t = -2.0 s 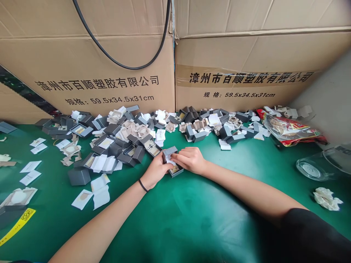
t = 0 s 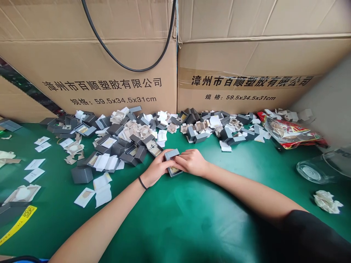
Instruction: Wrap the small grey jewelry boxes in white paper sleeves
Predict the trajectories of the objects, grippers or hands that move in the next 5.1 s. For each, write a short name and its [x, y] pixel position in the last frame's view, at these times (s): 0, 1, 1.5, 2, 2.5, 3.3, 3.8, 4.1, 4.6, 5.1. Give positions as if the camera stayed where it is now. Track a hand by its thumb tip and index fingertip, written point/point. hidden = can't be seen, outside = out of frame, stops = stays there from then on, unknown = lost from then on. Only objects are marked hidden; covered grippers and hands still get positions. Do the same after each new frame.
small grey jewelry box: [173, 162] [162, 155] [161, 154] [160, 154] [161, 154] [152, 150] [146, 146] [154, 150] [164, 154] [164, 153]
left hand: [176, 163]/[177, 152] [159, 146]/[165, 139] [155, 144]/[162, 140] [156, 145]/[162, 141] [158, 146]/[163, 141] [147, 142]/[151, 135] [139, 138]/[146, 132] [149, 144]/[154, 135] [162, 149]/[167, 140] [161, 145]/[165, 144]
right hand: [172, 164]/[180, 164] [168, 156]/[160, 148] [168, 146]/[164, 143] [170, 143]/[170, 140] [173, 137]/[174, 135] [169, 148]/[165, 145] [177, 137]/[170, 134] [171, 144]/[164, 140] [171, 147]/[168, 144] [174, 140]/[169, 137]

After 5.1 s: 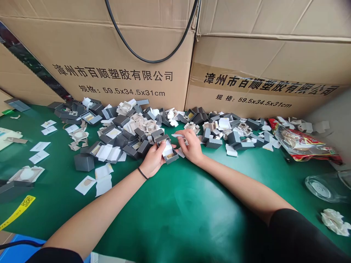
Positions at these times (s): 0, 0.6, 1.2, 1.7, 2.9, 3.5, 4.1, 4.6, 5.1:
small grey jewelry box: [167, 150] [167, 151] [168, 150] [169, 150] [172, 147] [172, 147] [173, 150] [161, 143] [160, 144]
left hand: [166, 141]/[170, 141] [170, 144]/[172, 141] [172, 151]/[173, 141] [165, 146]/[175, 141] [166, 142]/[171, 142] [166, 142]/[173, 142] [167, 144]/[175, 145] [154, 137]/[163, 134] [153, 137]/[162, 133]
right hand: [180, 138]/[174, 134] [179, 143]/[176, 139] [180, 141]/[174, 138] [181, 141]/[176, 139] [178, 141]/[174, 140] [177, 141]/[174, 140] [177, 140]/[176, 134] [188, 129]/[183, 129] [186, 136]/[180, 134]

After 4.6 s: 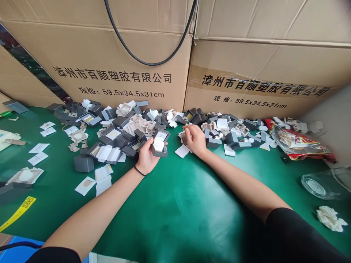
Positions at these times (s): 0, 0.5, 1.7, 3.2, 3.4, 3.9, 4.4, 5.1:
folded white paper sleeve: [182, 136] [180, 136] [175, 136] [175, 136] [175, 136] [174, 139] [176, 139] [178, 139]
right hand: [187, 130]/[182, 129] [185, 137]/[179, 135] [179, 135]/[178, 129] [178, 138]/[177, 139] [178, 139]/[177, 140] [177, 137]/[178, 134] [179, 139]/[177, 135] [178, 141]/[177, 135]

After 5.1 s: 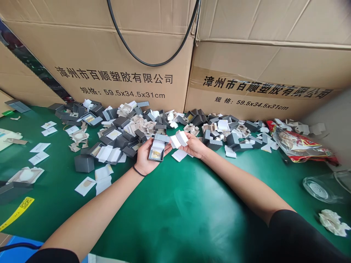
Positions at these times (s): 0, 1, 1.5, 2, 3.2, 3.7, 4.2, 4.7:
small grey jewelry box: [157, 148] [157, 148] [155, 147] [155, 146] [162, 143] stops
folded white paper sleeve: [179, 140] [174, 142] [170, 142] [170, 141] [174, 135] [173, 137] [170, 142] [168, 143]
left hand: [153, 137]/[165, 135] [150, 138]/[157, 135] [148, 136]/[158, 134] [150, 136]/[158, 132] [159, 139]/[156, 128] [171, 149]/[167, 133] [164, 143]/[161, 131] [163, 141]/[160, 131]
right hand: [178, 142]/[178, 135] [182, 134]/[178, 132] [172, 147]/[169, 134] [172, 147]/[169, 136] [174, 141]/[174, 132] [172, 145]/[172, 134] [169, 148]/[168, 139] [169, 148]/[165, 139]

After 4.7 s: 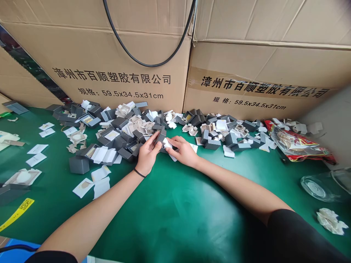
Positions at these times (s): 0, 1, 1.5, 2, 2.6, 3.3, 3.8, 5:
right hand: [167, 149]/[164, 140] [167, 154]/[165, 150] [170, 147]/[167, 147] [168, 149]/[169, 143] [169, 149]/[167, 146] [169, 151]/[168, 148] [168, 151]/[166, 151] [166, 155]/[161, 153]

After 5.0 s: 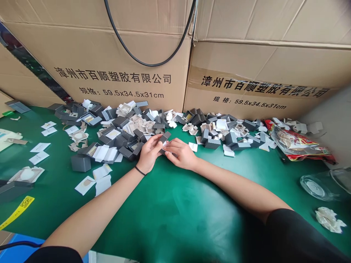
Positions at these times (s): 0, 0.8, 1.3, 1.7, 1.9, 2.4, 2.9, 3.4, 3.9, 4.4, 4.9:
folded white paper sleeve: [165, 145] [163, 149] [170, 146] [167, 144] [167, 144] [167, 142] [167, 144] [170, 150] [170, 150] [170, 150] [166, 147]
left hand: [162, 142]/[162, 135] [156, 141]/[160, 133] [165, 143]/[168, 138] [165, 142]/[167, 141] [166, 142]/[166, 143] [162, 140]/[163, 141] [166, 144]/[165, 140] [168, 145]/[168, 141] [168, 145]/[169, 143] [168, 144]/[168, 145] [163, 142]/[161, 144]
right hand: [166, 154]/[161, 152] [168, 148]/[169, 144] [172, 144]/[173, 141] [171, 142]/[171, 140] [170, 142]/[170, 141] [170, 145]/[168, 139] [169, 146]/[168, 140] [168, 145]/[166, 142] [169, 143]/[169, 146] [168, 143]/[168, 147] [169, 142]/[168, 143]

